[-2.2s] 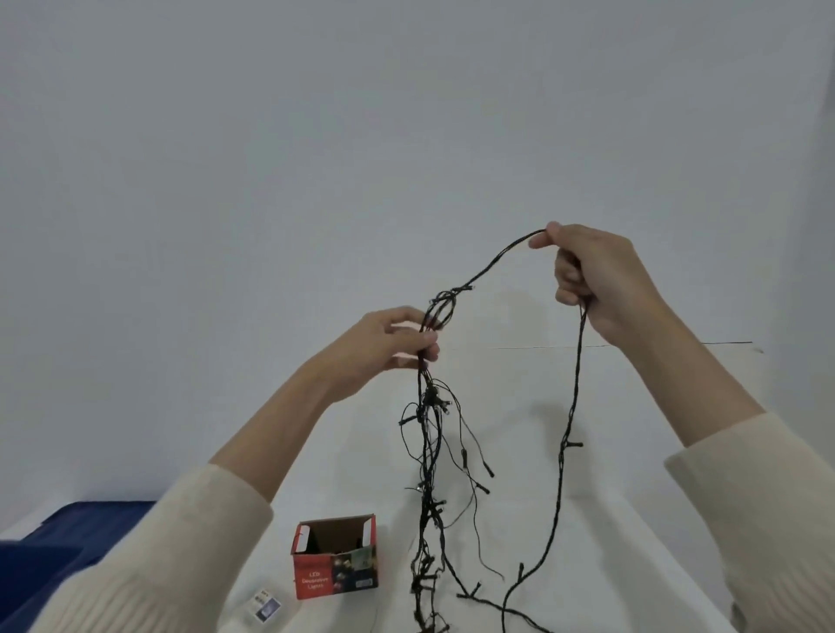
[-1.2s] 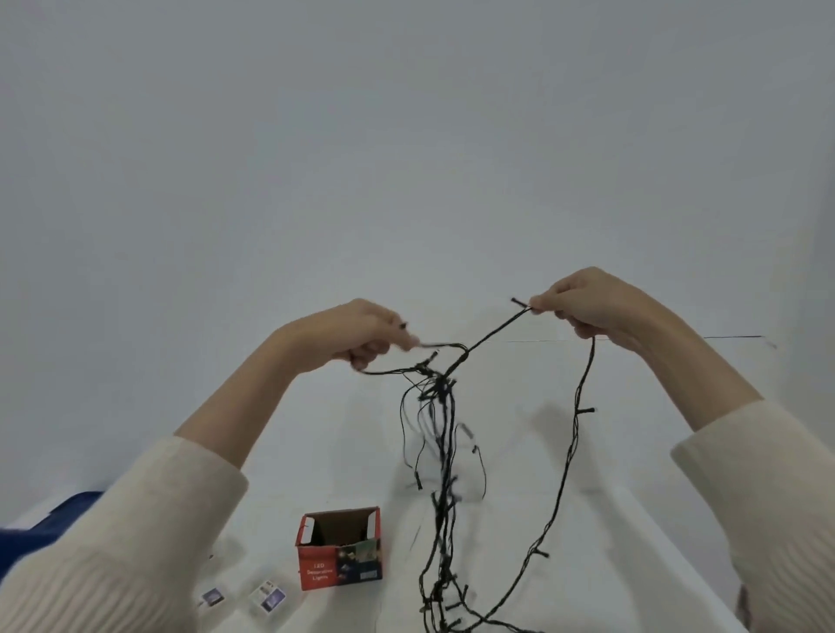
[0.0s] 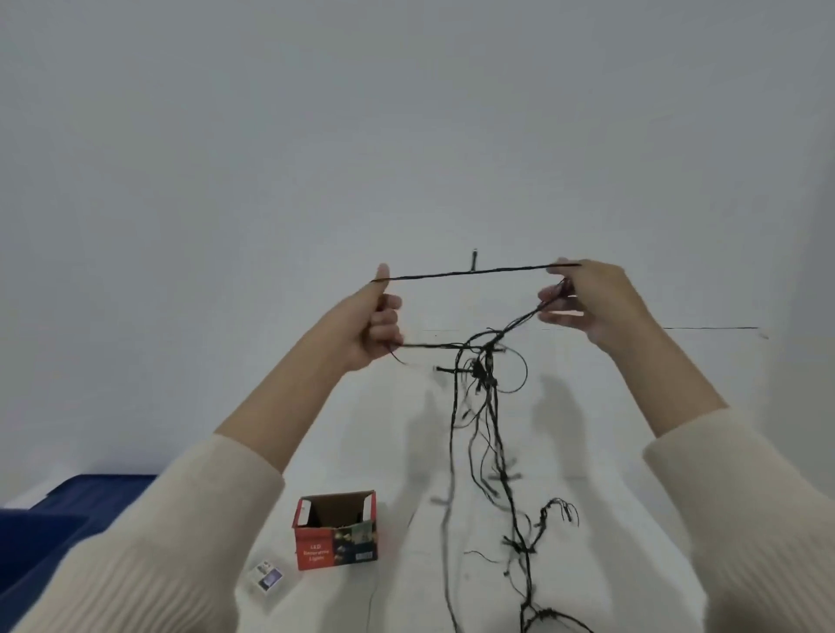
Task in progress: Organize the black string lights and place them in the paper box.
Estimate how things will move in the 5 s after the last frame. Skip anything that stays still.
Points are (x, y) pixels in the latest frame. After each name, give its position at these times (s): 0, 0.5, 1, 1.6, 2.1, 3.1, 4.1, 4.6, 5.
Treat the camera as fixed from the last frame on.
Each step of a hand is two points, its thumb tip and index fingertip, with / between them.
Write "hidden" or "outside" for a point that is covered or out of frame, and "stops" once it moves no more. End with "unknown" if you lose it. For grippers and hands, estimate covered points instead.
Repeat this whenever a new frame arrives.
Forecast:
black string lights: (488, 385) (555, 504) (447, 570) (392, 474) (412, 513) (462, 583) (413, 540) (400, 478) (414, 463)
left hand: (394, 263)/(398, 302) (351, 282)/(346, 321) (465, 243)/(449, 254) (482, 237)/(483, 250) (415, 280)/(424, 298) (480, 284)/(471, 300) (408, 375)/(407, 393) (483, 244)/(471, 262) (422, 356)/(425, 376)
right hand: (554, 274)/(546, 273) (577, 285)/(567, 305) (450, 262)/(445, 270) (470, 261)/(463, 241) (516, 298)/(517, 290) (469, 283)/(455, 312) (628, 201)/(607, 219) (471, 247)/(466, 274) (554, 241)/(543, 266)

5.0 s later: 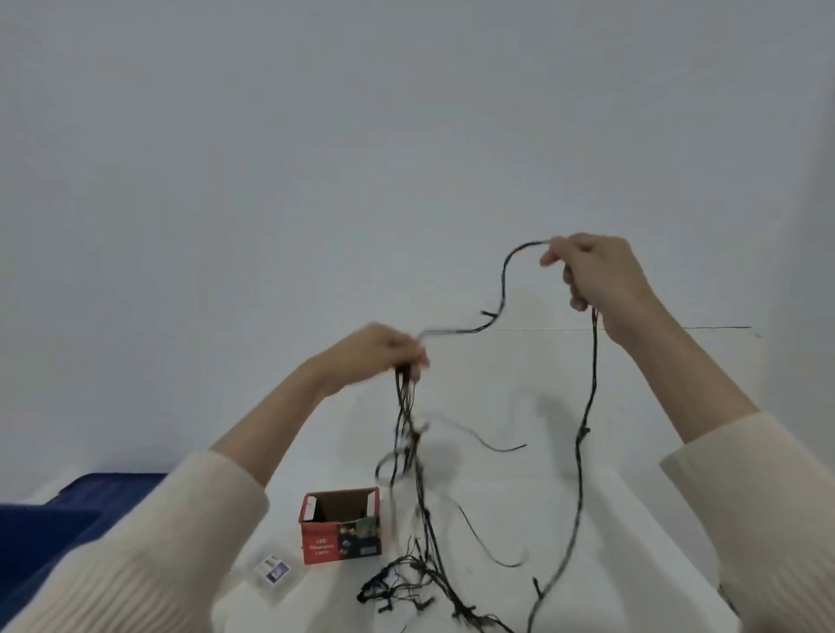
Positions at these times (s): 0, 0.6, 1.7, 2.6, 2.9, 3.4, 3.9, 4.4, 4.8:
black string lights: (417, 457) (439, 429) (570, 305) outside outside (513, 568) (525, 446) (579, 468) (479, 445)
left hand: (424, 355)/(427, 374) (457, 326)/(464, 325) (402, 327)/(411, 347) (447, 521)/(449, 499) (428, 587)/(430, 585) (477, 445)/(468, 456) (425, 405)/(414, 422) (382, 333)/(391, 355) (430, 310)/(431, 332)
right hand: (550, 245)/(540, 269) (493, 300)/(495, 319) (612, 300)/(601, 308) (563, 493)/(551, 512) (560, 490)/(546, 504) (528, 404)/(526, 417) (629, 330)/(636, 330) (638, 319)/(635, 326) (554, 333)/(543, 345)

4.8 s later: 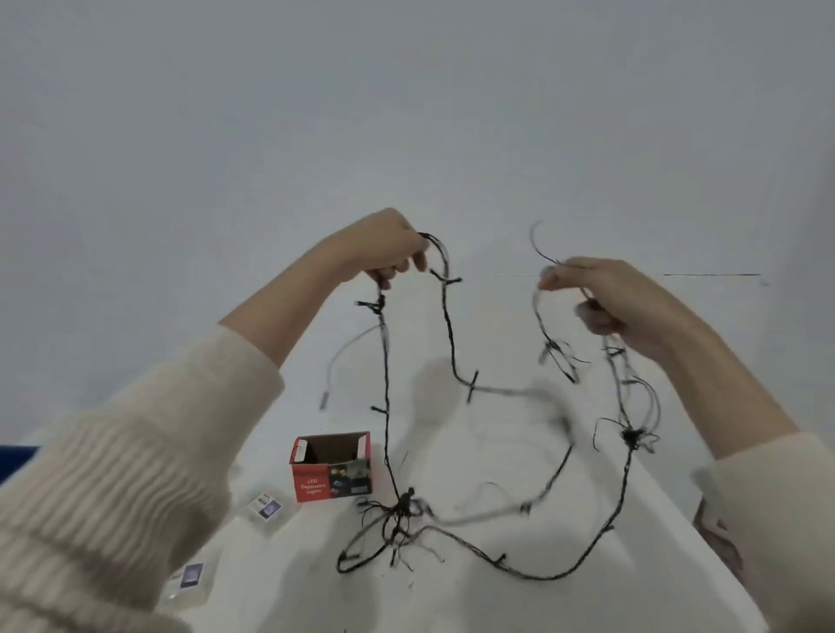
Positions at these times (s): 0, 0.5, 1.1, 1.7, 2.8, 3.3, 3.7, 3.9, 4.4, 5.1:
black string lights: (470, 389) (494, 404) (532, 389) (467, 441) (501, 458) (531, 427) (508, 494) (503, 471) (496, 460) (472, 389)
left hand: (420, 245)/(421, 270) (407, 297)/(406, 306) (405, 238)/(409, 275) (472, 256)/(458, 270) (453, 328)/(431, 328) (385, 376)/(382, 389) (370, 344)/(362, 348) (407, 326)/(411, 338) (453, 278)/(438, 303) (475, 150)/(467, 171)
right hand: (555, 272)/(542, 285) (557, 217)/(560, 221) (596, 260)/(589, 268) (487, 272)/(488, 289) (502, 271)/(502, 286) (571, 278)/(564, 285) (538, 229)/(524, 255) (469, 234)/(461, 265) (452, 313)/(456, 328) (431, 480)/(430, 455)

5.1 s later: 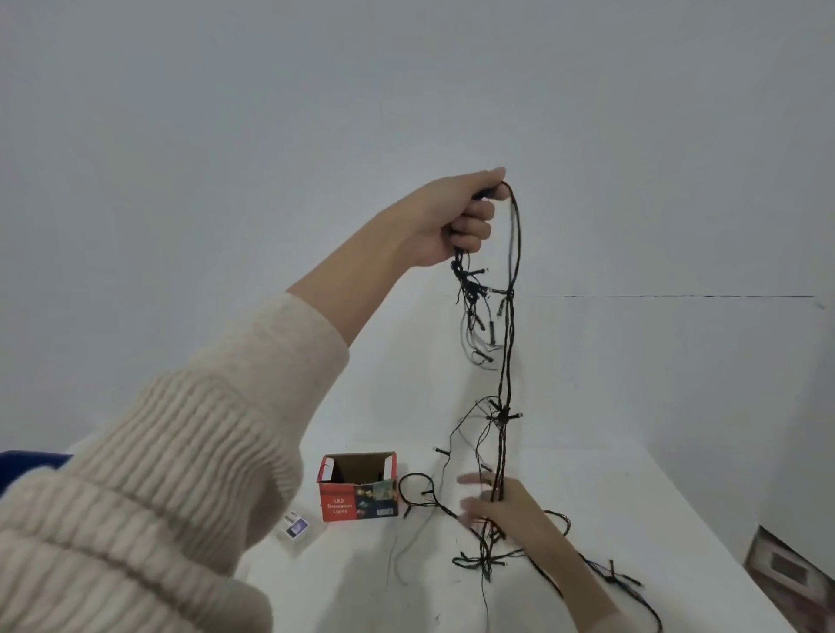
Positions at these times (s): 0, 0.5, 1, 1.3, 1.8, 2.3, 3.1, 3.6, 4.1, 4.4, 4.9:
black string lights: (502, 415) (524, 369) (491, 244) (441, 245) (477, 290) (415, 261) (408, 309) (439, 322) (484, 333) (456, 359) (357, 399)
left hand: (507, 176)/(499, 198) (363, 356)/(358, 376) (443, 207)/(454, 230) (398, 246)/(398, 266) (525, 170)/(527, 172) (412, 293)/(409, 304) (409, 212)/(407, 221) (481, 204)/(487, 218) (370, 309)/(376, 313) (387, 392)/(377, 348) (381, 382)/(389, 363)
right hand: (459, 507)/(458, 480) (518, 268)/(530, 282) (499, 318)/(479, 293) (525, 231)/(519, 230) (453, 61)/(456, 73) (593, 155)/(591, 148) (537, 381)/(532, 376) (391, 318)/(401, 272) (478, 341)/(496, 355) (454, 342)/(465, 348) (351, 343)/(338, 346)

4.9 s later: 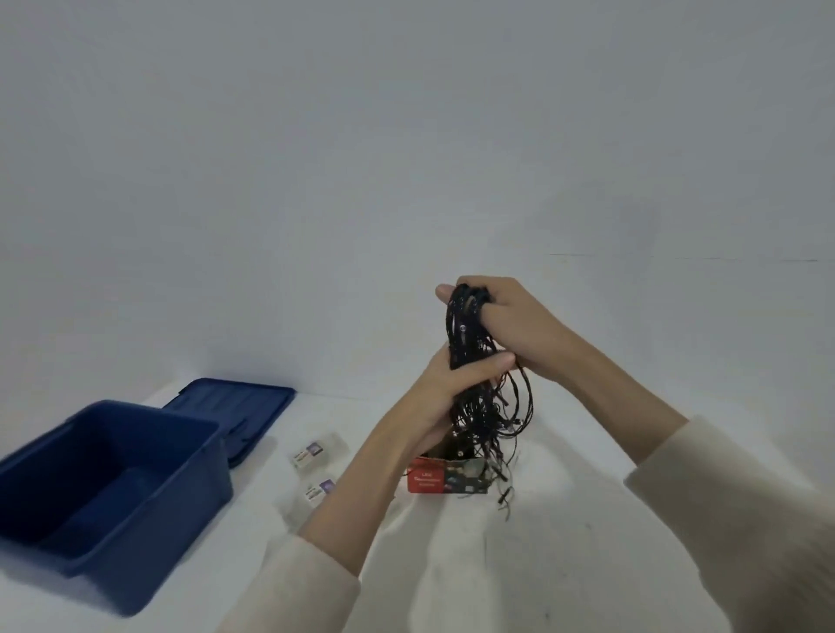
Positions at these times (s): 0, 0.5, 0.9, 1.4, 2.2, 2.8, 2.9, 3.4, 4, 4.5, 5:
black string lights: (479, 378) (369, 371) (379, 367) (381, 366) (463, 448) (428, 454) (432, 460) (439, 466) (417, 455) (423, 458) (440, 460)
red printed paper box: (446, 470) (446, 470) (446, 470) (446, 470) (441, 458) (432, 464) (432, 463) (435, 467) (431, 463) stops
left hand: (516, 362)/(511, 336) (387, 388)/(388, 402) (374, 340)/(383, 338) (378, 338)/(383, 343) (467, 455)/(466, 458) (435, 431)/(450, 435) (428, 414)/(435, 412) (430, 457)/(433, 467) (414, 418)/(434, 421) (406, 447)/(418, 458) (413, 450)/(434, 461)
right hand: (466, 310)/(458, 315) (404, 325)/(384, 323) (400, 365)/(389, 363) (390, 396)/(402, 380) (478, 448)/(475, 412) (449, 451)/(446, 453) (448, 452)/(443, 455) (443, 458)/(432, 465) (431, 463)/(429, 464) (439, 463)/(425, 465) (471, 430)/(456, 426)

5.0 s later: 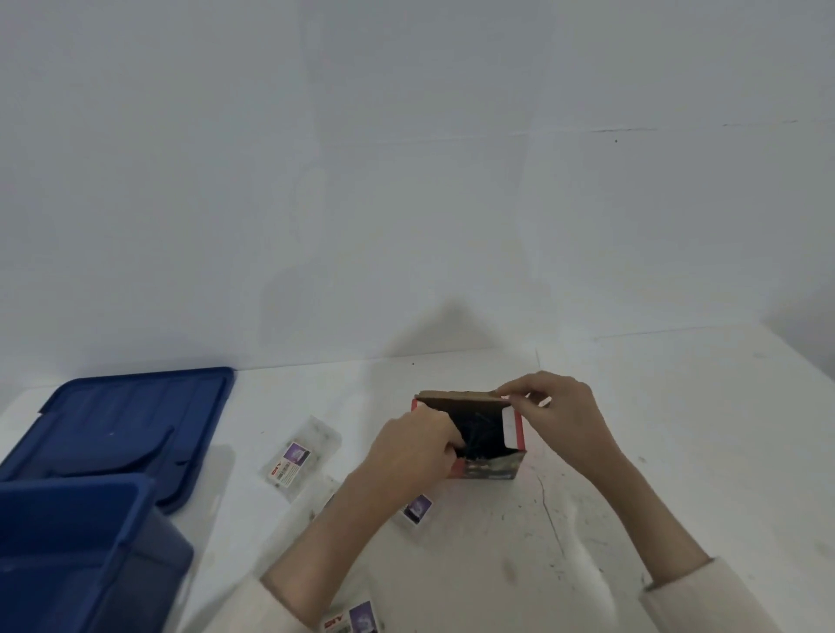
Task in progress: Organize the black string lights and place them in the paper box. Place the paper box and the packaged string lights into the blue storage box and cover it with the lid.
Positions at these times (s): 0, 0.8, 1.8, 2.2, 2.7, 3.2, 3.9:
red printed paper box: (472, 439) (468, 442) (464, 444) (465, 445) (402, 405) stops
blue plastic storage box: (81, 559) (81, 559) (81, 559) (81, 559) (81, 559) (24, 618) (636, 438)
left hand: (443, 433)/(467, 437) (452, 425)/(452, 420) (451, 433)/(457, 397) (441, 445)/(448, 414) (309, 394)/(315, 348) outside (514, 434)/(486, 450)
right hand: (514, 393)/(494, 391) (459, 436)/(448, 443) (494, 439)/(491, 412) (494, 459)/(486, 435) (404, 416)/(394, 375) (59, 628)/(122, 485) (756, 390)/(729, 331)

